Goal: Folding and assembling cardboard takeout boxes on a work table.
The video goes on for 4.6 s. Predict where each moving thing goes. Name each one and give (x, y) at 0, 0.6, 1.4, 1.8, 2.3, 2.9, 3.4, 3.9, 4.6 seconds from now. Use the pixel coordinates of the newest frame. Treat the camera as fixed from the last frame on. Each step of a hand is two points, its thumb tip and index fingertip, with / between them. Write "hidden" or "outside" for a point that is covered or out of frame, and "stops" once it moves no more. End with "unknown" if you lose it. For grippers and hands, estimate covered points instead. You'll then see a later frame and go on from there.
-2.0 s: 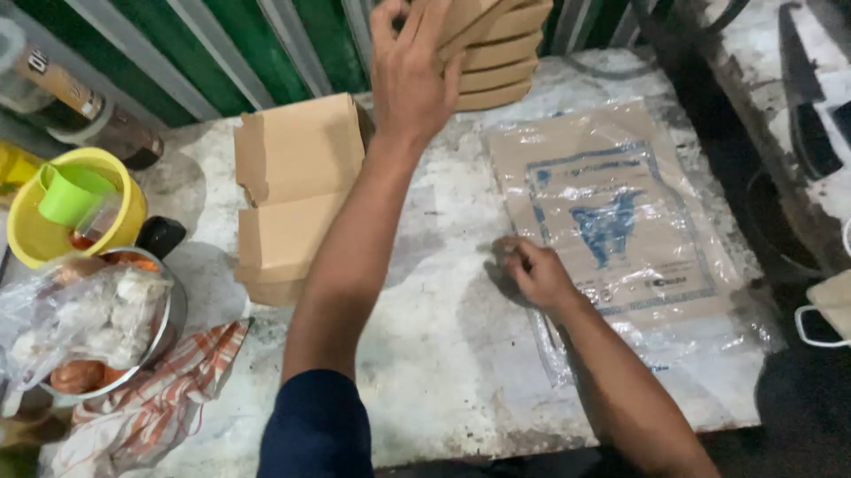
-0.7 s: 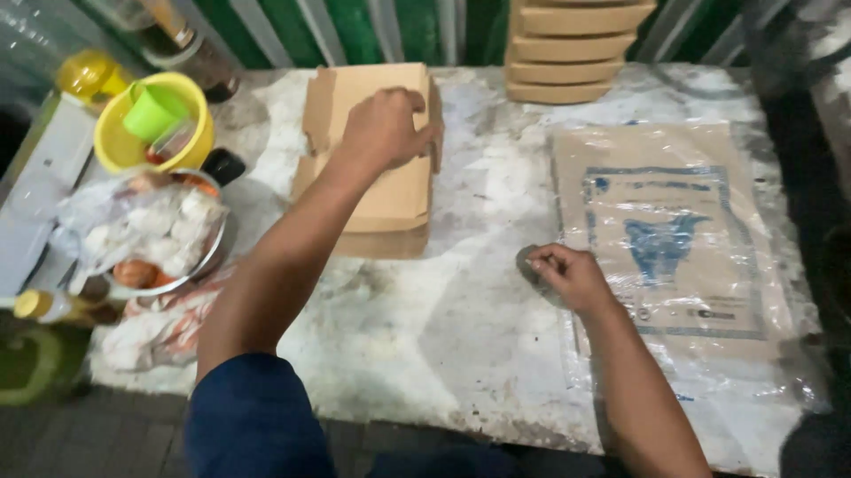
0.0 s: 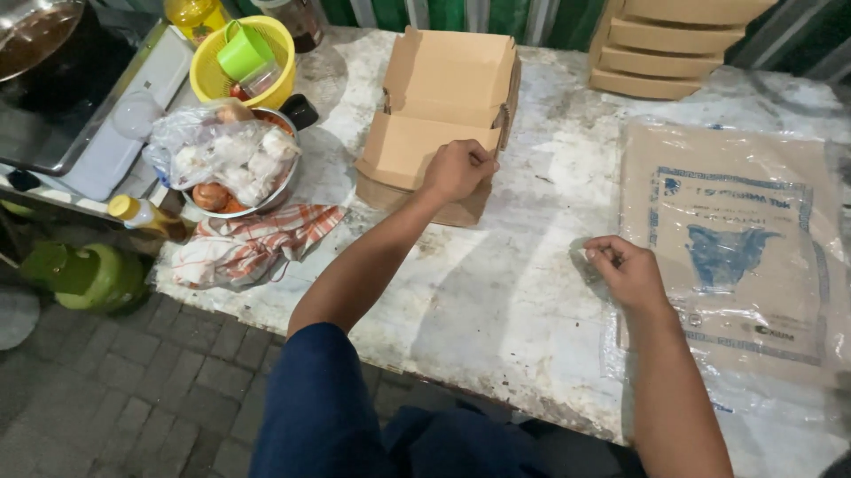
brown cardboard takeout box: (440, 117) (455, 77) (662, 171) (637, 162) (595, 163) (598, 159) (591, 161) (593, 158) (587, 163)
left hand: (493, 165)/(487, 161) (464, 120)/(464, 122) (613, 264)/(619, 261) (602, 247)/(610, 237) (599, 247)/(602, 239) (601, 250)/(599, 240) (600, 249)/(600, 238) (604, 247)/(604, 237) (605, 258)/(607, 245)
right hand: (592, 253)/(587, 247) (590, 254)/(588, 250) (661, 219)/(664, 208) (633, 235)/(643, 228) (616, 250)/(634, 227) (605, 252)/(630, 229) (607, 261)/(623, 235) (609, 267)/(623, 236) (615, 268)/(623, 240)

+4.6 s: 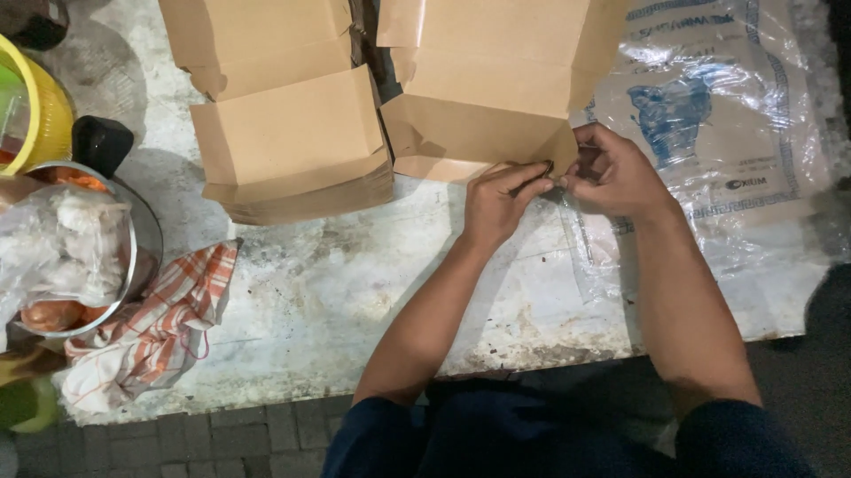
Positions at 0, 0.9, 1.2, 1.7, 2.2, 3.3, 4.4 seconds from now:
brown cardboard takeout box: (489, 74) (484, 73) (488, 73) (552, 59) (574, 51) (580, 39) (553, 47)
left hand: (551, 181)/(549, 165) (535, 167)/(545, 156) (531, 168)/(540, 154) (480, 144)/(454, 121) (501, 151)/(503, 147) (520, 162)/(512, 120) (491, 149)/(476, 111)
right hand: (566, 184)/(565, 148) (538, 182)/(557, 146) (535, 183)/(555, 146) (647, 116)/(663, 90) (659, 101)/(686, 80) (540, 161)/(540, 151) (597, 138)/(608, 117)

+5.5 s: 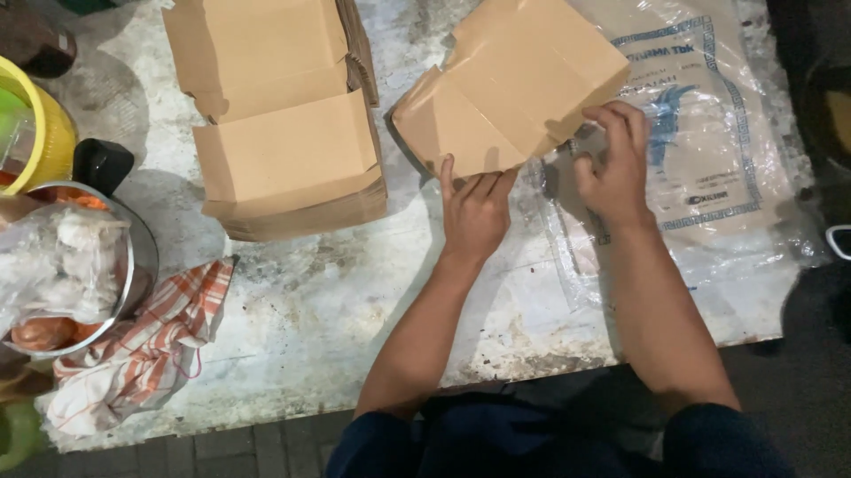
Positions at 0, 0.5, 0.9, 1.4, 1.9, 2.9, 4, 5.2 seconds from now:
brown cardboard takeout box: (508, 90) (544, 80) (515, 124) (587, 123) (581, 124) (556, 136) (482, 133) (454, 147)
left hand: (503, 179)/(513, 172) (504, 172)/(505, 161) (493, 162)/(482, 153) (514, 180)/(520, 182) (518, 181)/(524, 184) (517, 192)/(492, 144) (562, 202)/(543, 170) (516, 184)/(517, 166)
right hand: (585, 152)/(584, 112) (535, 161)/(545, 151) (519, 183)/(520, 175) (529, 181)/(536, 185) (527, 184)/(539, 158) (540, 207)/(504, 179) (552, 155)/(558, 131) (547, 165)/(559, 167)

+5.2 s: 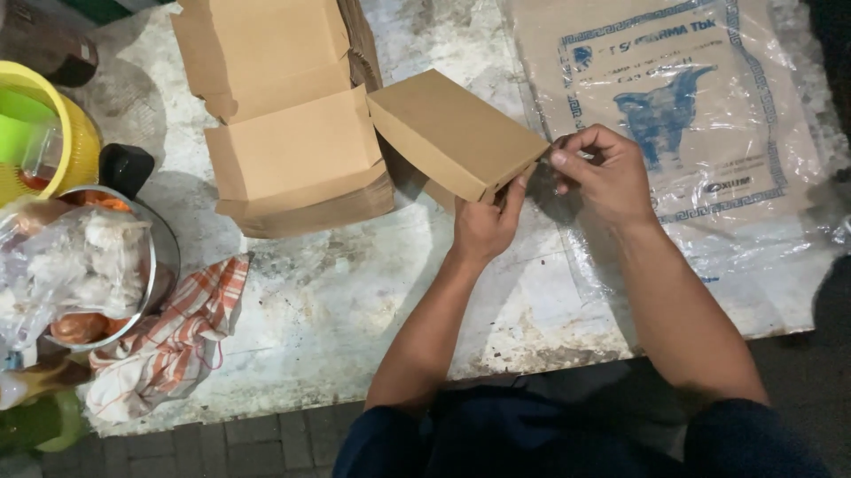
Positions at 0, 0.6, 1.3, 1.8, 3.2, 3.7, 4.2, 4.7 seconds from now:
brown cardboard takeout box: (456, 139) (449, 146) (452, 164) (457, 168) (451, 169) stops
left hand: (519, 175)/(521, 157) (514, 181)/(512, 164) (516, 187)/(512, 171) (524, 184)/(517, 167) (517, 182)/(510, 177) (519, 181)/(514, 177) stops
right hand: (554, 155)/(566, 156) (555, 150)/(571, 151) (562, 162)/(556, 158) (554, 171)/(546, 170) (545, 173)/(541, 169) (532, 172)/(539, 157) (532, 174)/(544, 164) (528, 185)/(538, 168)

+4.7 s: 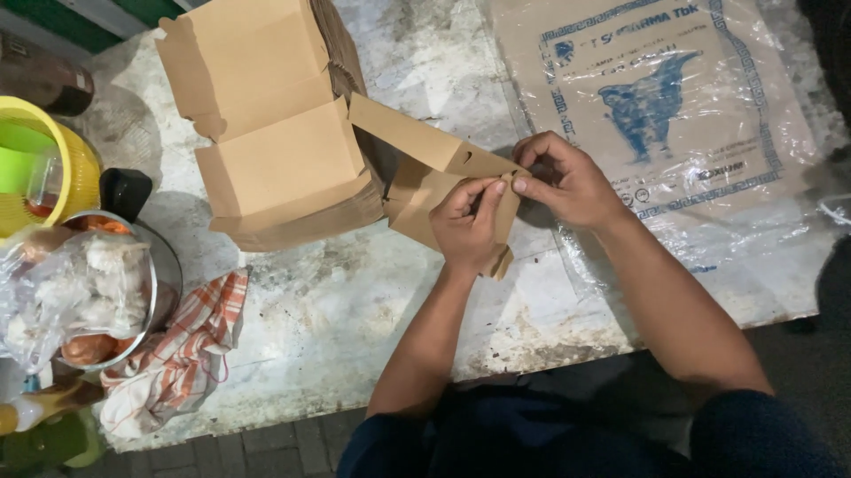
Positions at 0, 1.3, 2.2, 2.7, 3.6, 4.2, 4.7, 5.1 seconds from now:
brown cardboard takeout box: (436, 179) (552, 95) (522, 112) (531, 113) (533, 113) (519, 125) (605, 130) (623, 166)
left hand: (501, 180)/(501, 178) (516, 185)/(499, 163) (503, 183)/(486, 178) (494, 180)/(507, 177) (508, 182)/(515, 180) (464, 166)/(395, 124) (540, 200)/(521, 177) (529, 236)/(516, 177)
right hand: (514, 185)/(522, 167) (595, 95)/(585, 95) (517, 171)/(514, 165) (521, 176)/(517, 174) (520, 181)/(524, 160) (479, 241)/(482, 238) (569, 167)/(580, 157) (544, 201)/(549, 175)

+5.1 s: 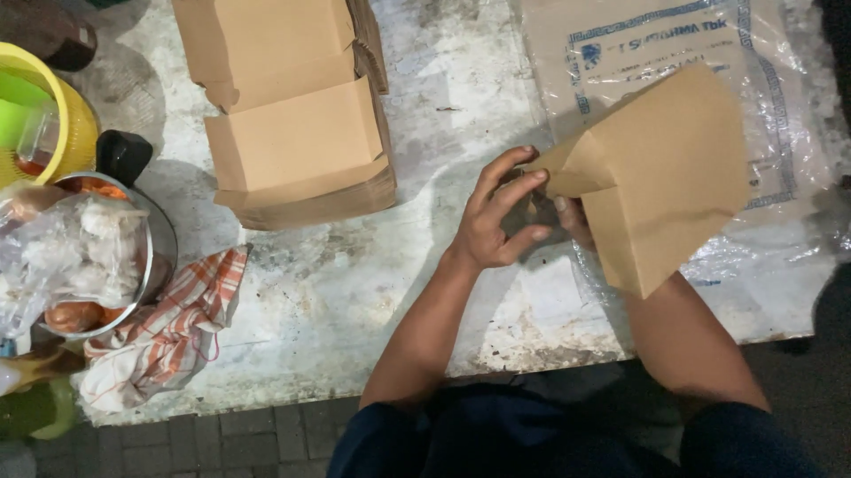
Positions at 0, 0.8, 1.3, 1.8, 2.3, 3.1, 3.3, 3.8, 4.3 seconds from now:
brown cardboard takeout box: (652, 173) (604, 135) (602, 139) (581, 115) (529, 90) (501, 92) (524, 89) (546, 96) (549, 95)
left hand: (550, 235)/(544, 173) (519, 170)/(507, 174) (521, 177)/(511, 171) (535, 186)/(499, 136) (510, 171)/(474, 126) (489, 161)/(464, 132) (515, 177)/(501, 144) (543, 185)/(512, 117) (545, 189)/(513, 121)
right hand: (562, 202)/(571, 176) (546, 177)/(536, 175) (526, 195)/(524, 167) (555, 186)/(552, 167) (542, 186)/(526, 179) (524, 174)/(589, 98) (527, 178)/(576, 101) (533, 180)/(560, 109) (541, 179)/(565, 106)

